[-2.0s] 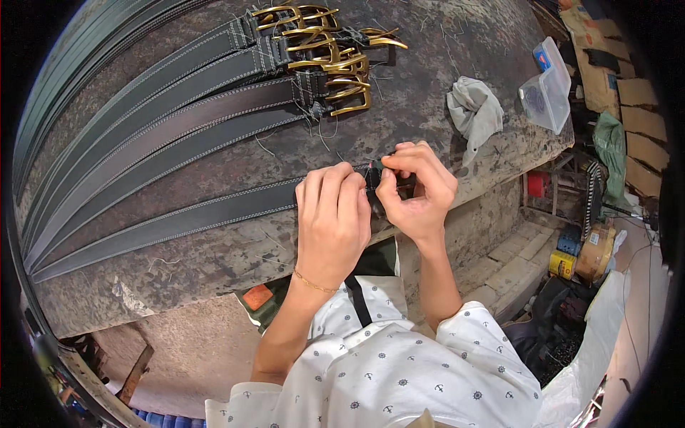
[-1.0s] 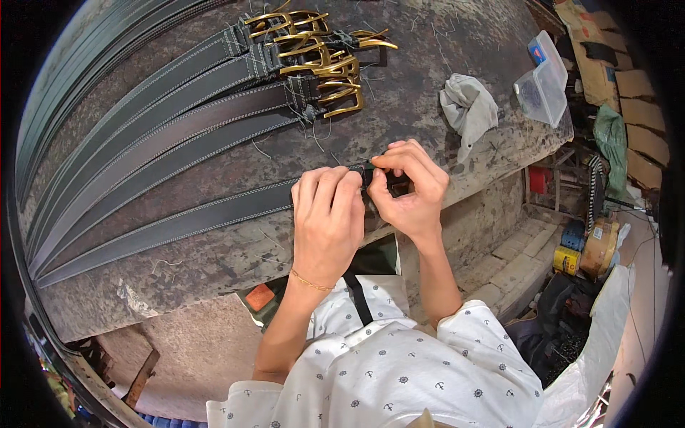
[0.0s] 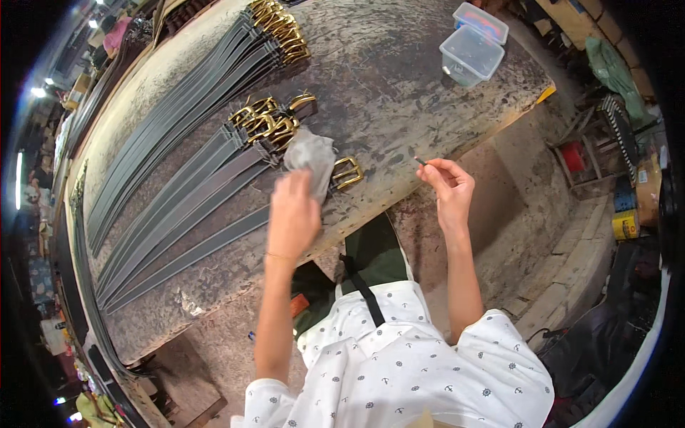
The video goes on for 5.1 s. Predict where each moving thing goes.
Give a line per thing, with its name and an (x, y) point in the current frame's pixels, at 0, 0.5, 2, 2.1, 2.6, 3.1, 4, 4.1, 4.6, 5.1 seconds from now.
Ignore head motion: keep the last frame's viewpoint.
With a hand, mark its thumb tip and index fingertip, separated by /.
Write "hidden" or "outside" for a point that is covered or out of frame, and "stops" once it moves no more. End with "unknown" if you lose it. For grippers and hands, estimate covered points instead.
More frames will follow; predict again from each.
grey cloth rag: (310, 158) (306, 191) (308, 185) (308, 184) (337, 171) (409, 126) (398, 125) stops
small stick with glowing tip: (421, 162) (418, 163) (429, 177) (431, 176) (450, 170) (496, 175) (359, 127) (359, 128) (363, 125) (354, 125)
left hand: (306, 190)/(303, 171) (316, 213)/(310, 211) (312, 205)/(306, 194) (311, 205)/(305, 193) (335, 185)/(332, 174) (412, 156)/(399, 116) (326, 212)/(319, 196) (322, 205)/(314, 189) (306, 180)/(304, 177) (314, 175)/(308, 174)
right hand: (427, 166)/(426, 161) (427, 169)/(429, 163) (430, 170)/(456, 185) (432, 170)/(457, 187) (454, 172)/(471, 194) (503, 179)/(504, 186) (366, 128)/(362, 123) (365, 128)/(360, 121) (371, 125)/(364, 119) (360, 127)/(354, 123)

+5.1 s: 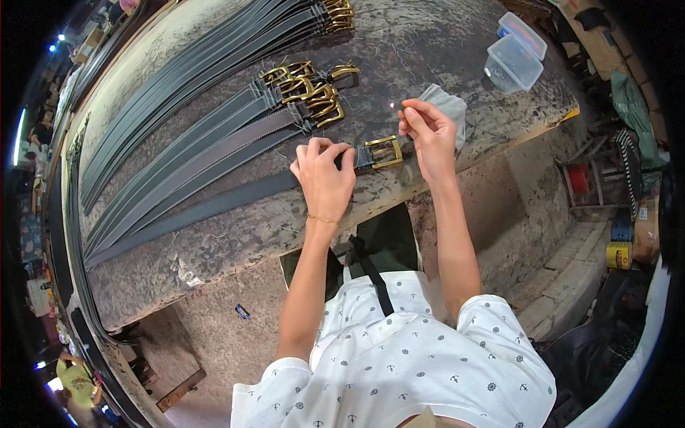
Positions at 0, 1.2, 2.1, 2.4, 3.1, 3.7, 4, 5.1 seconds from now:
dark leather belt with brass buckle: (242, 196) (248, 199) (257, 192) (259, 194) (259, 193) (251, 197) stops
small stick with glowing tip: (397, 106) (357, 157) (383, 156) (377, 168) (378, 168) (381, 157) (372, 155) (364, 167)
left hand: (346, 149)/(339, 147) (347, 173)/(345, 165) (366, 178)/(366, 169) (363, 184)/(362, 179) (359, 182)/(358, 177) (354, 178)/(354, 172) (359, 173)/(357, 168) (352, 195)/(353, 190)
right hand: (404, 109)/(397, 103) (364, 160)/(367, 154) (390, 159)/(393, 154) (384, 171)/(388, 165) (385, 170)/(389, 165) (385, 157)/(387, 155) (378, 153)/(381, 149) (372, 167)/(373, 161)

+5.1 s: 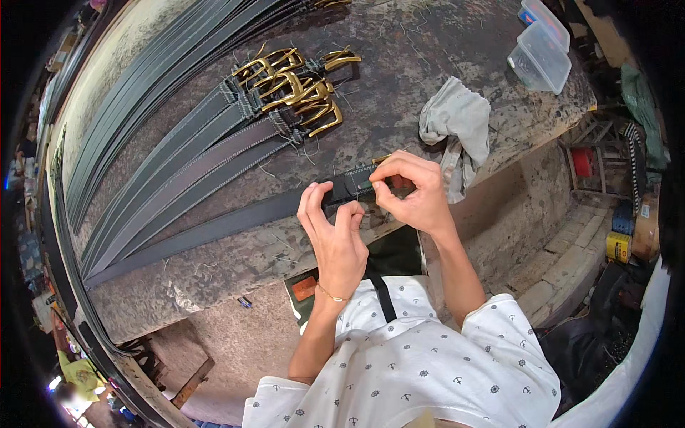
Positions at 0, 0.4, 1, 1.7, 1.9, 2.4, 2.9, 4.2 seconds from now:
dark leather belt with brass buckle: (240, 219) (239, 220) (237, 221) (237, 221) (237, 221) (237, 221) (237, 221) (205, 238)
grey cloth rag: (457, 123) (457, 123) (457, 123) (385, 182) (381, 173) (375, 178) (370, 174) (506, 130)
small stick with glowing tip: (367, 184) (361, 192) (373, 168) (511, 172) (478, 167) (500, 161) (491, 154) (414, 143)
left hand: (354, 213)/(355, 209) (356, 214)/(357, 210) (329, 209)/(326, 208) (370, 187)/(382, 158) (366, 183)/(378, 150) (355, 190)/(367, 164) (363, 183)/(366, 152) (348, 195)/(352, 174)
right hand: (377, 183)/(378, 177) (375, 189)/(372, 182) (387, 170)/(384, 161) (508, 176)/(512, 177) (485, 174)/(489, 174) (506, 167)/(510, 167) (503, 158)/(511, 168) (423, 147)/(428, 143)

